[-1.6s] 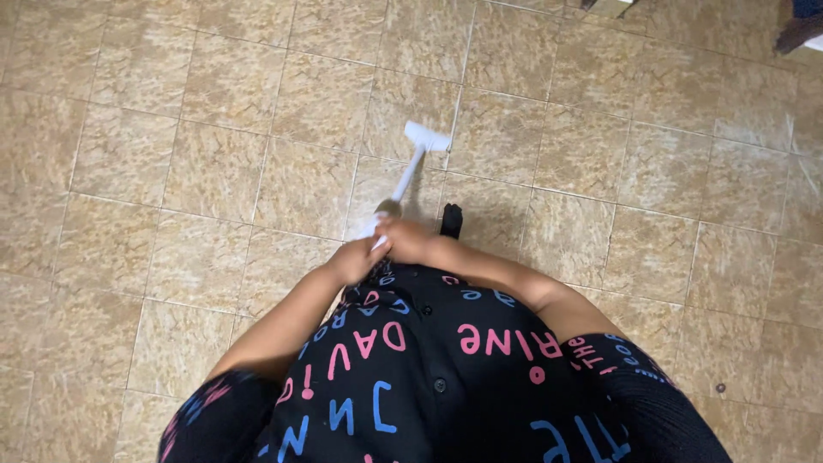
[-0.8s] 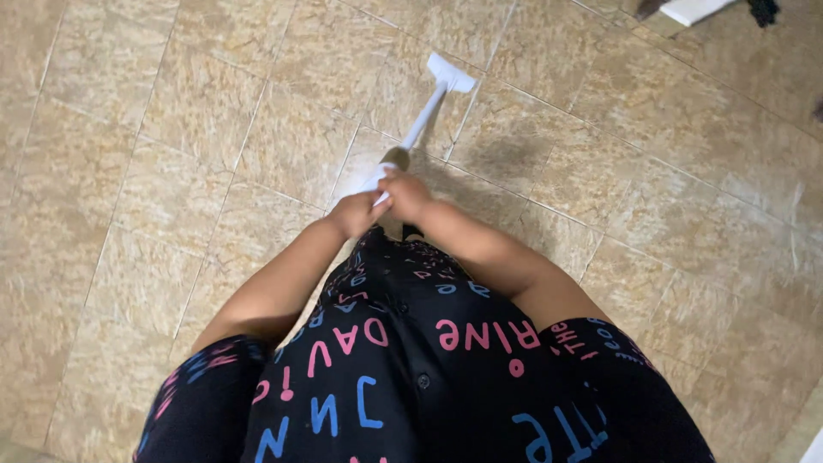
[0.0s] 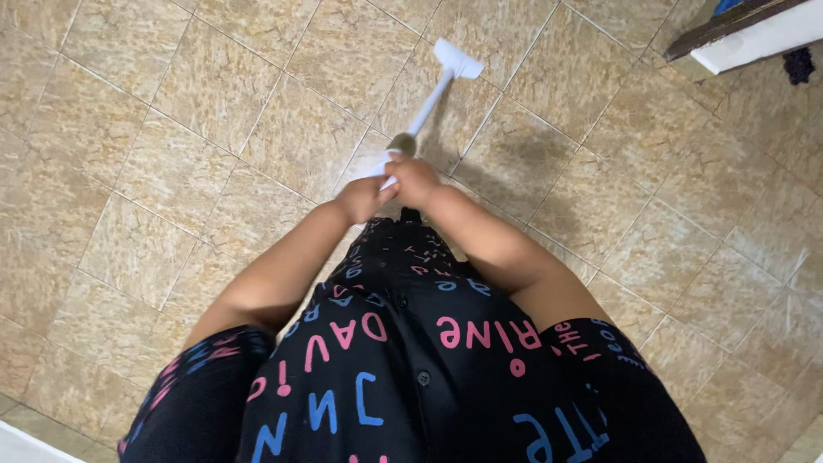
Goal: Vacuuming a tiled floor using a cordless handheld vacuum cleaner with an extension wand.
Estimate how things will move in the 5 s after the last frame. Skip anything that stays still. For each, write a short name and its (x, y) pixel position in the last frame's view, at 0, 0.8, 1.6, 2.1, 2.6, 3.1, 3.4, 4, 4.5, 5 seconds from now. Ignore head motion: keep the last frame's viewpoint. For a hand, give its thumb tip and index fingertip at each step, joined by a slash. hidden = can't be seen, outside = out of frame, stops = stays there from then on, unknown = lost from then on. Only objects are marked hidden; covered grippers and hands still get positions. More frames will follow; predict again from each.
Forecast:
white cordless stick vacuum: (405, 141) (355, 104) (257, 110) (205, 159) (255, 79) (254, 88) (276, 41) (254, 36) (192, 93) outside
left hand: (398, 188)/(392, 184) (353, 148)/(351, 151) (260, 158)/(263, 163) (186, 211)/(193, 219) (242, 125)/(251, 130) (241, 141)/(248, 149) (271, 90)/(275, 100) (251, 78)/(256, 90) (183, 130)/(197, 156) (195, 31)/(207, 53)
right hand: (391, 186)/(386, 176) (346, 149)/(348, 144) (254, 157)/(253, 147) (201, 210)/(200, 201) (251, 131)/(250, 122) (249, 144)/(247, 137) (272, 93)/(270, 89) (257, 98)/(252, 87) (198, 140)/(187, 133) (205, 52)/(204, 45)

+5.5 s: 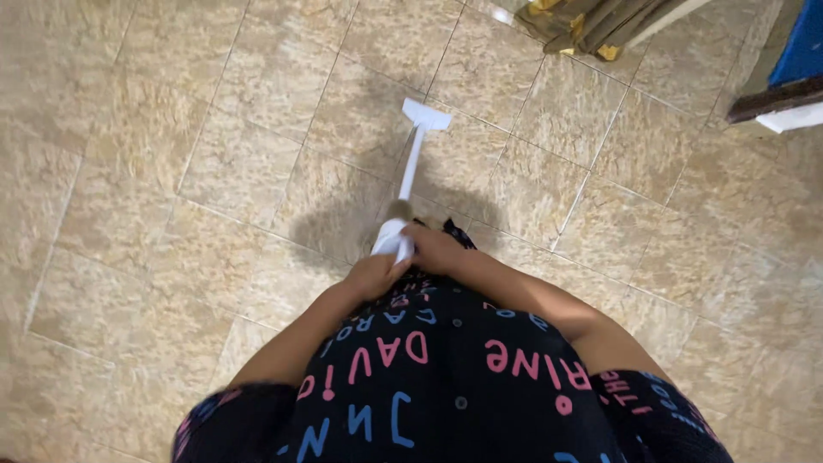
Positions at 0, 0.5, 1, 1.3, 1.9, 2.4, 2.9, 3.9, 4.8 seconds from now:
white cordless stick vacuum: (400, 210) (466, 111) (479, 90) (476, 62) (452, 126) (491, 99) (487, 127) (460, 179) (375, 276)
left hand: (408, 262)/(402, 266) (488, 146)/(469, 152) (498, 134)/(481, 141) (488, 107)/(475, 118) (448, 193)/(442, 202) (436, 143)/(448, 131) (427, 182)/(445, 181) (420, 216)/(465, 215) (335, 292)/(366, 294)
right hand: (405, 259)/(400, 238) (483, 160)/(479, 156) (489, 165)/(482, 159) (458, 139)/(465, 135) (457, 186)/(480, 182) (491, 146)/(504, 139) (484, 186)/(501, 178) (454, 230)/(469, 228) (361, 316)/(373, 314)

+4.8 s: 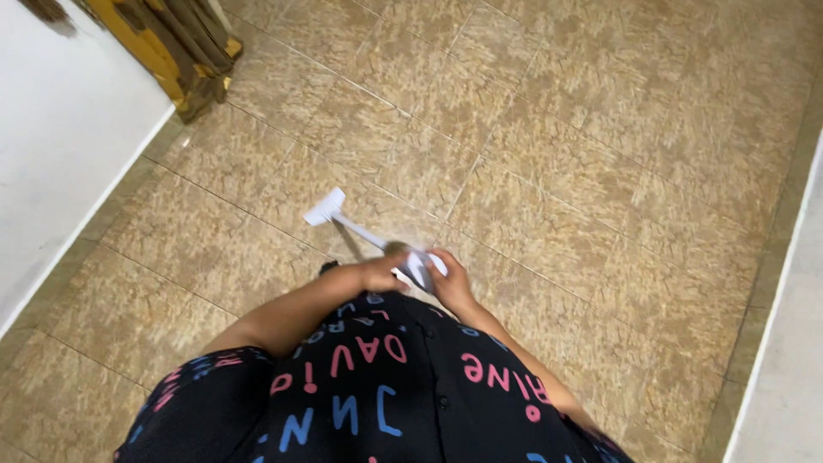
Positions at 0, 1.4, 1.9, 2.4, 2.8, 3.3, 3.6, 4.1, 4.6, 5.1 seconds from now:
white cordless stick vacuum: (395, 250) (303, 308) (234, 286) (319, 331) (271, 303) (321, 330) (259, 292) (243, 318) (189, 329) (304, 321)
left hand: (407, 290)/(415, 265) (343, 354)/(367, 308) (287, 320)/(285, 279) (355, 377)/(382, 324) (325, 343)/(325, 296) (344, 375)/(377, 327) (305, 327)/(312, 286) (294, 344)/(293, 292) (257, 350)/(240, 320) (354, 366)/(359, 309)
right hand: (428, 261)/(428, 251) (349, 334)/(349, 321) (272, 311)/(270, 297) (369, 359)/(371, 346) (310, 331)/(308, 318) (372, 358)/(376, 344) (306, 307)/(308, 296) (283, 329)/(281, 316) (223, 349)/(216, 337) (332, 340)/(335, 324)

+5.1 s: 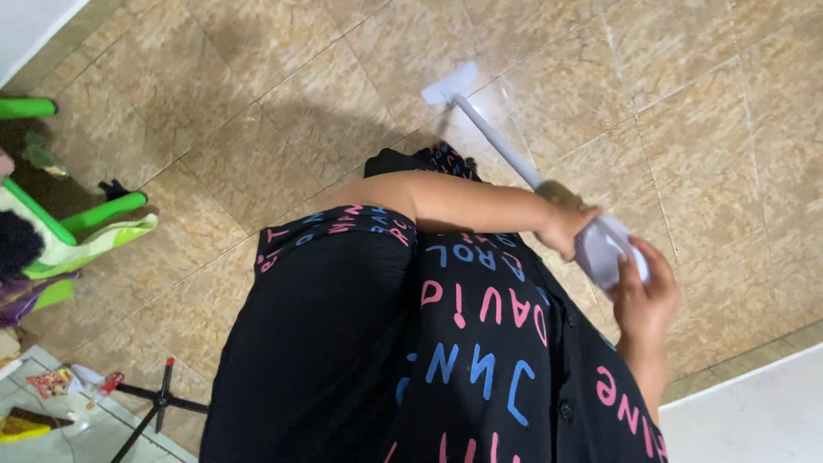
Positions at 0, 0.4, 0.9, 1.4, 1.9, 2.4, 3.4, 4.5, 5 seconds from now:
white cordless stick vacuum: (550, 193) (530, 116) (522, 151) outside outside (88, 41) outside outside outside
left hand: (564, 258)/(592, 206) (537, 191)/(540, 136) (503, 234)/(545, 182) (363, 108)/(384, 58) (160, 89)/(146, 48) (56, 123)/(29, 114) outside outside outside
right hand: (624, 256)/(632, 241) (565, 178)/(574, 164) (572, 218)/(578, 204) outside (119, 50)/(144, 13) (154, 95)/(148, 65) outside/(7, 21) (51, 72)/(60, 60) (72, 64)/(83, 53)

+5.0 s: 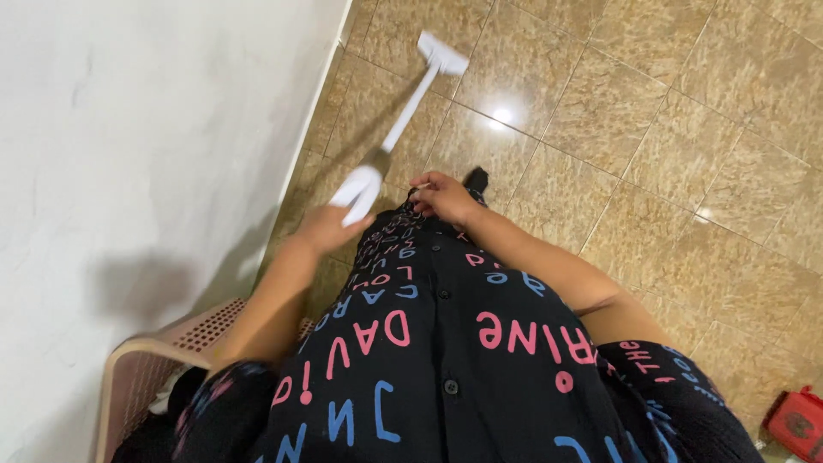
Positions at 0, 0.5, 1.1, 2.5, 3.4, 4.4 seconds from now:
white cordless stick vacuum: (377, 161) (452, 80) (486, 65) outside outside outside
left hand: (371, 223)/(356, 216) (442, 141)/(423, 144) (490, 123)/(462, 135) outside outside outside
right hand: (417, 194)/(412, 185) (451, 125)/(442, 119) (494, 122)/(467, 98) outside outside outside

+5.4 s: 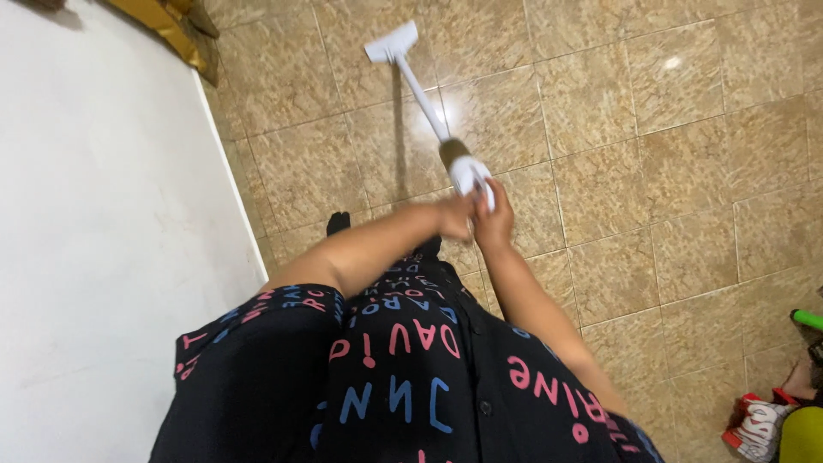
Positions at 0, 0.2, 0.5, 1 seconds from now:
white cordless stick vacuum: (453, 152) (503, 221) (512, 199) (501, 93)
left hand: (471, 247)/(489, 206) (504, 305)/(527, 283) (514, 277)/(532, 246) (506, 174)/(533, 139)
right hand: (480, 192)/(486, 176) (544, 277)/(550, 263) (552, 248)/(557, 234) (542, 136)/(545, 126)

